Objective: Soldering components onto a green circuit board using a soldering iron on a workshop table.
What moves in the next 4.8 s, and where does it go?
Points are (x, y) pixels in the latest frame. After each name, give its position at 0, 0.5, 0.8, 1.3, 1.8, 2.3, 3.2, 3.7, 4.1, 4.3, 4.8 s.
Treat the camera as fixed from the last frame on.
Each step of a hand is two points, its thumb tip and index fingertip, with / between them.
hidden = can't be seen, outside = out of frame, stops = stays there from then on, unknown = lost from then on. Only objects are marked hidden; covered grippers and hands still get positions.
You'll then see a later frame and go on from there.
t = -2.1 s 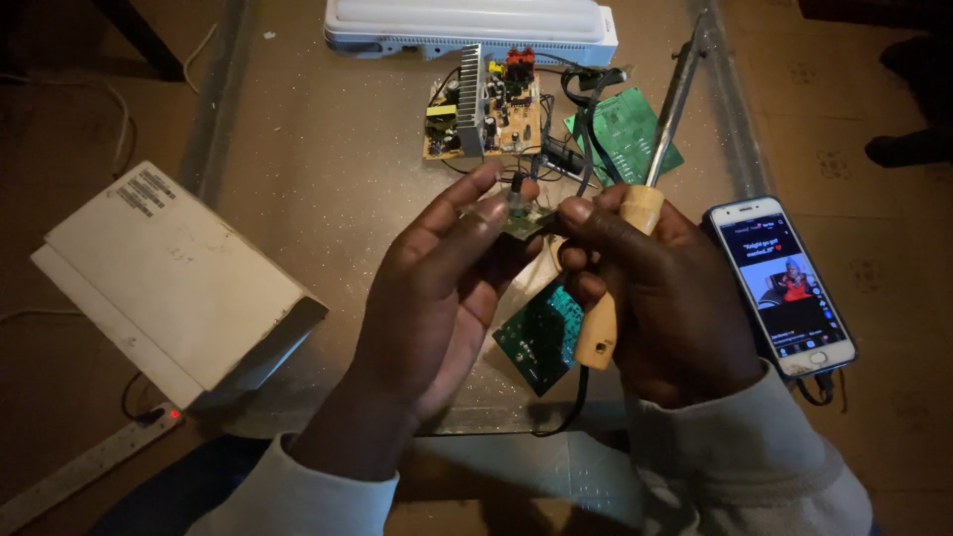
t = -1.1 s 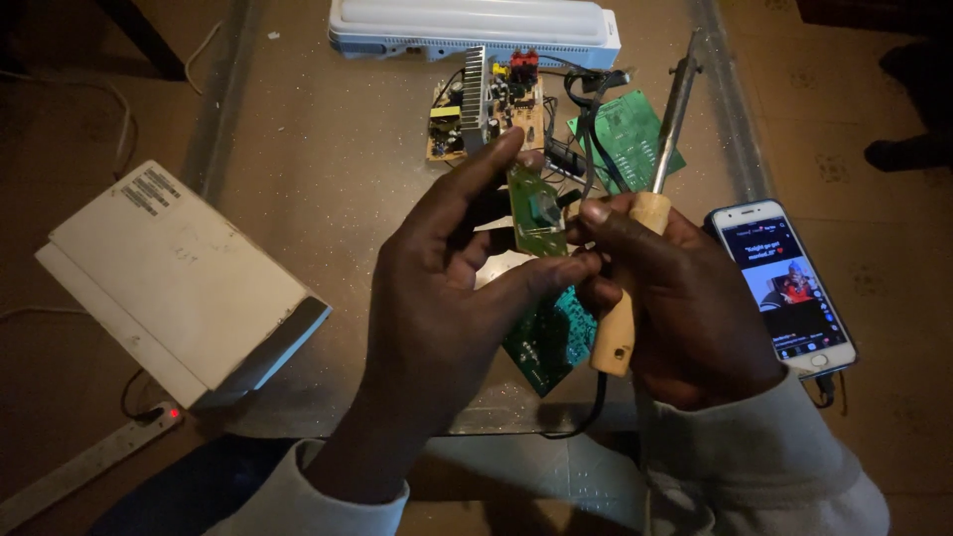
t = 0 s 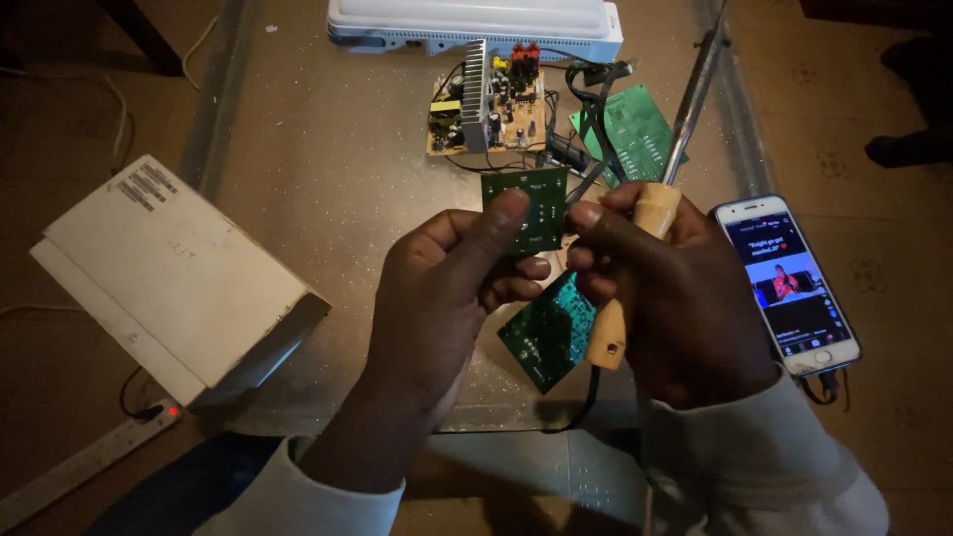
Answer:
soldering iron with wooden handle: (663, 191) (671, 185) (673, 185) (670, 186) (672, 186) (672, 185) (674, 190) (689, 178) (675, 180) (672, 182) (662, 186)
small green circuit board with knob: (526, 208) (536, 212) (541, 218) (527, 217) (527, 216) (522, 224) (531, 226) (519, 221) (536, 222) (537, 225) (535, 248)
left hand: (514, 205)/(522, 240) (526, 214)/(526, 208) (519, 214)/(509, 158) (527, 249)/(507, 144) (531, 265)/(511, 146) (527, 252)/(510, 177) (544, 257)/(535, 204) (532, 248)/(523, 184) (542, 254)/(535, 191) (548, 260)/(536, 198) (534, 239)/(534, 191)
right hand: (576, 217)/(601, 209) (574, 225)/(613, 198) (566, 231)/(616, 206) (573, 224)/(612, 204) (576, 220)/(609, 207) (570, 217)/(610, 207) (585, 212)/(615, 208) (582, 217)/(623, 201) (577, 231)/(611, 205) (575, 233)/(612, 210) (575, 230)/(601, 216)

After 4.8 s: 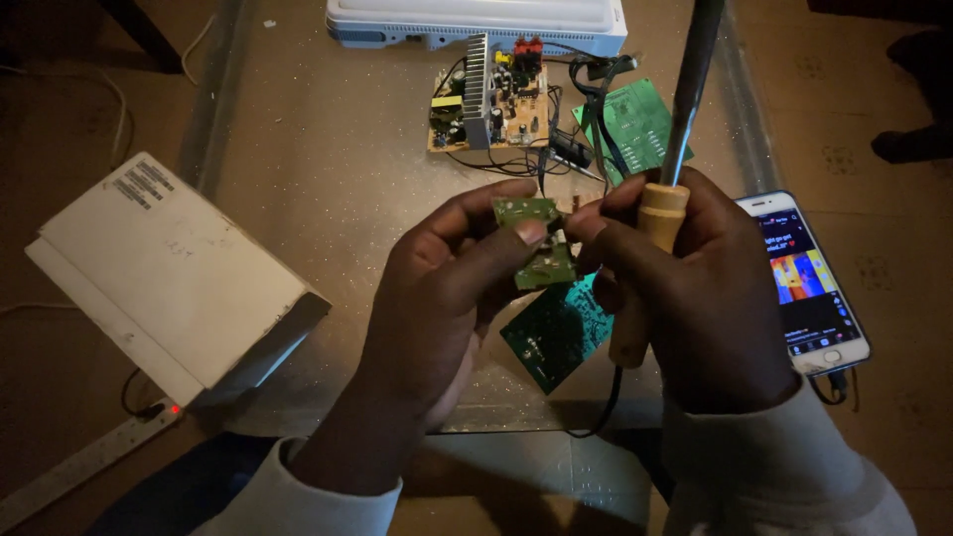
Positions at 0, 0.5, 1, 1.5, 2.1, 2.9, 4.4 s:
soldering iron with wooden handle: (669, 182) (669, 183) (667, 183) (666, 185) (656, 193) (687, 184) (638, 198)
small green circuit board with knob: (538, 246) (541, 241) (534, 239) (531, 242) (530, 248) (532, 233) (524, 231)
left hand: (537, 237)/(537, 188) (510, 200)/(536, 207) (484, 192)/(531, 200) (478, 191)/(528, 208) (482, 195)/(536, 216) (497, 198)/(547, 182) (541, 250)/(512, 152)
right hand: (579, 228)/(606, 213) (594, 218)/(605, 214) (588, 229)/(605, 212) (562, 237)/(596, 219) (559, 244)/(590, 232) (577, 231)/(609, 211) (564, 246)/(588, 235)

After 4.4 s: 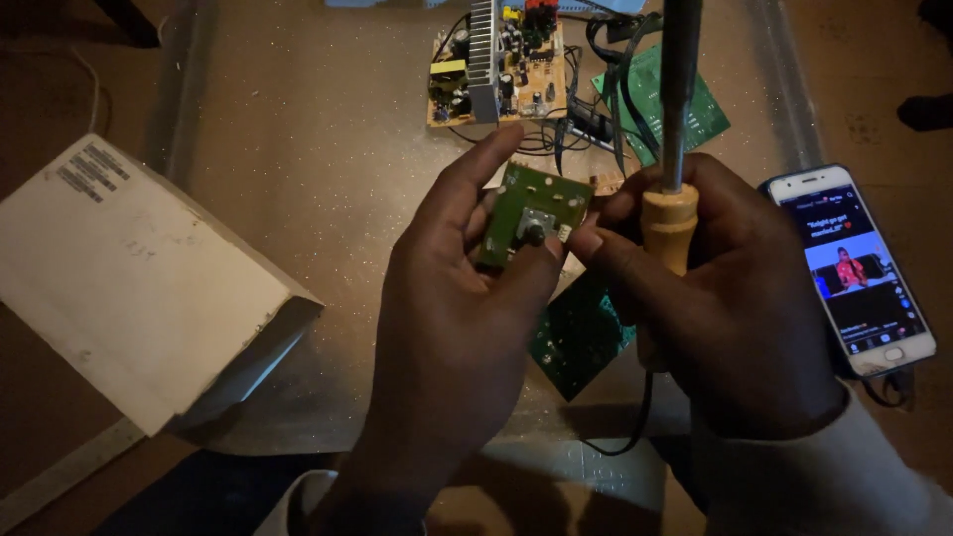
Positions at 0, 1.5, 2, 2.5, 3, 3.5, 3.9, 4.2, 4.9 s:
soldering iron with wooden handle: (672, 179) (726, 172) (695, 182) (641, 237) (613, 270) (612, 278) (615, 282) stops
small green circuit board with knob: (535, 220) (476, 203) (493, 197) (438, 140) (436, 132) (443, 134) (444, 138) (443, 137) (436, 131)
left hand: (556, 244)/(519, 125) (496, 219)/(447, 139) (512, 213)/(483, 133) (453, 169)/(415, 79) (447, 158)/(412, 52) (447, 165)/(420, 51) (448, 173)/(426, 51) (446, 172)/(428, 52) (438, 170)/(419, 40)
right hand: (581, 237)/(610, 223) (650, 202)/(642, 208) (625, 228)/(623, 238) (617, 308)/(609, 300) (619, 340)/(606, 349) (619, 340)/(605, 349) (622, 345)/(608, 347) (624, 345)/(606, 335) (627, 350)/(611, 333)

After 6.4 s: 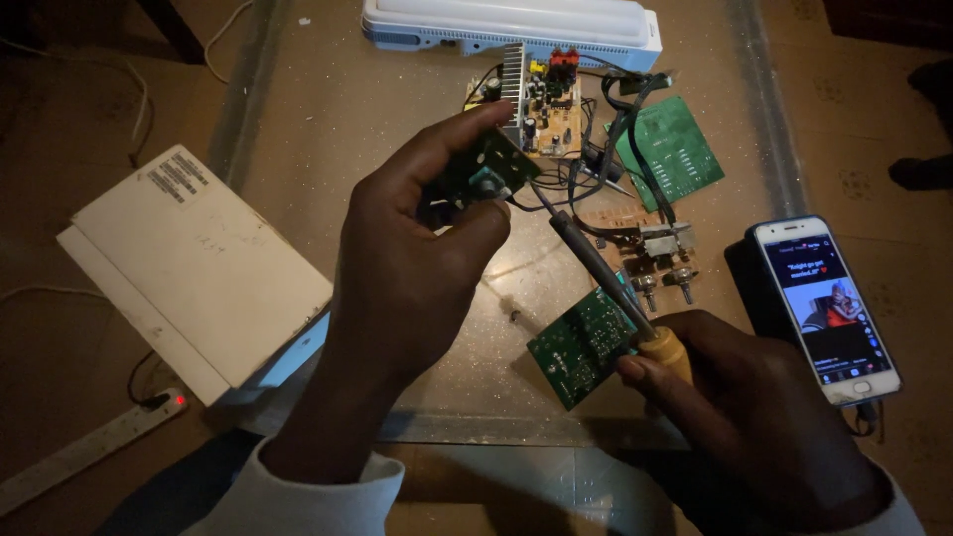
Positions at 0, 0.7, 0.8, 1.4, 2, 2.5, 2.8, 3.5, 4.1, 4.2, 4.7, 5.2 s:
soldering iron with wooden handle: (630, 305) (629, 309) (629, 311) (617, 322) (612, 333) (609, 334) (614, 331) (612, 331) (611, 338) (610, 337) (600, 338) (595, 339)
small green circuit board with knob: (488, 171) (488, 176) (483, 180) (466, 179) (470, 189) (476, 179) (480, 174) (475, 186) (492, 179) (495, 175) (488, 156) (479, 168)
left hand: (496, 207)/(509, 102) (493, 207)/(498, 110) (488, 210)/(504, 113) (454, 165)/(441, 113) (459, 168)/(461, 138) (462, 169)/(457, 120) (469, 175)/(457, 112) (469, 174)/(459, 125) (445, 166)/(443, 150) (453, 170)/(447, 144) (447, 175)/(435, 132) (430, 154)/(430, 150)
right hand: (630, 374)/(651, 373) (633, 370)/(639, 378) (634, 375)/(635, 375) (630, 381)/(643, 411) (627, 391)/(631, 405) (630, 392)/(626, 421) (627, 386)/(637, 426) (631, 387)/(637, 414) (627, 395)/(620, 436) (630, 396)/(611, 424) (615, 398)/(609, 435) (613, 398)/(583, 416)

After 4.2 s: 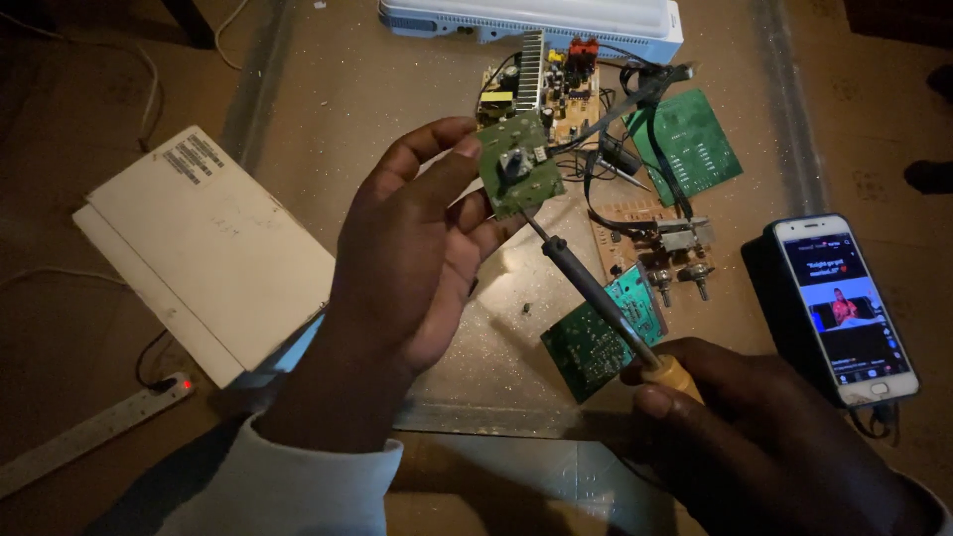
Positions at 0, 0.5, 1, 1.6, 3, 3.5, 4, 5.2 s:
soldering iron with wooden handle: (625, 332) (615, 332) (609, 333) (613, 335) (618, 333) (617, 337) (617, 339) (604, 343)
small green circuit board with knob: (517, 164) (510, 144) (500, 156) (490, 154) (500, 151) (501, 152) (490, 146) (528, 168)
left hand: (475, 158)/(468, 131) (468, 162)/(456, 119) (452, 141)/(451, 137) (460, 162)/(439, 166) (472, 165)/(453, 163) (472, 167)/(463, 162) (459, 157)/(445, 151) (495, 160)/(492, 159)
right hand: (645, 392)/(624, 419) (629, 393)/(622, 430) (628, 393)/(596, 411) (631, 392)/(611, 436) (633, 389)/(622, 440) (636, 388)/(605, 429) (639, 389)/(593, 424) (633, 406)/(582, 425)

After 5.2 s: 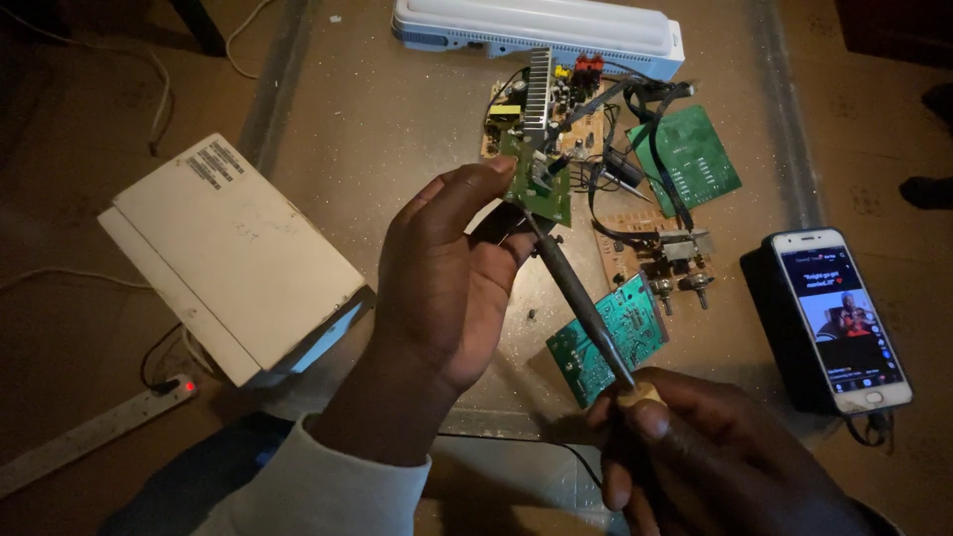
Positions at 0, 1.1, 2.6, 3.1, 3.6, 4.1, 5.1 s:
soldering iron with wooden handle: (606, 348) (612, 353) (732, 295) (748, 289) (719, 295) (764, 278) (781, 276)
small green circuit board with knob: (536, 179) (541, 175) (496, 226) stops
larger dark green circuit board: (605, 341) (605, 341) (605, 341) (607, 341) (608, 341) (634, 353) (636, 350)
left hand: (505, 171)/(501, 169) (512, 173)/(505, 172) (473, 246)/(491, 200) (587, 311)/(579, 271) (604, 318)/(599, 295) (626, 331)/(640, 307) (635, 286)/(651, 293)
right hand: (634, 409)/(584, 428) (649, 418)/(589, 440) (736, 334)/(695, 358) (711, 336)/(702, 351) (681, 343)/(684, 364) (692, 332)/(713, 325) (698, 329)/(721, 322)

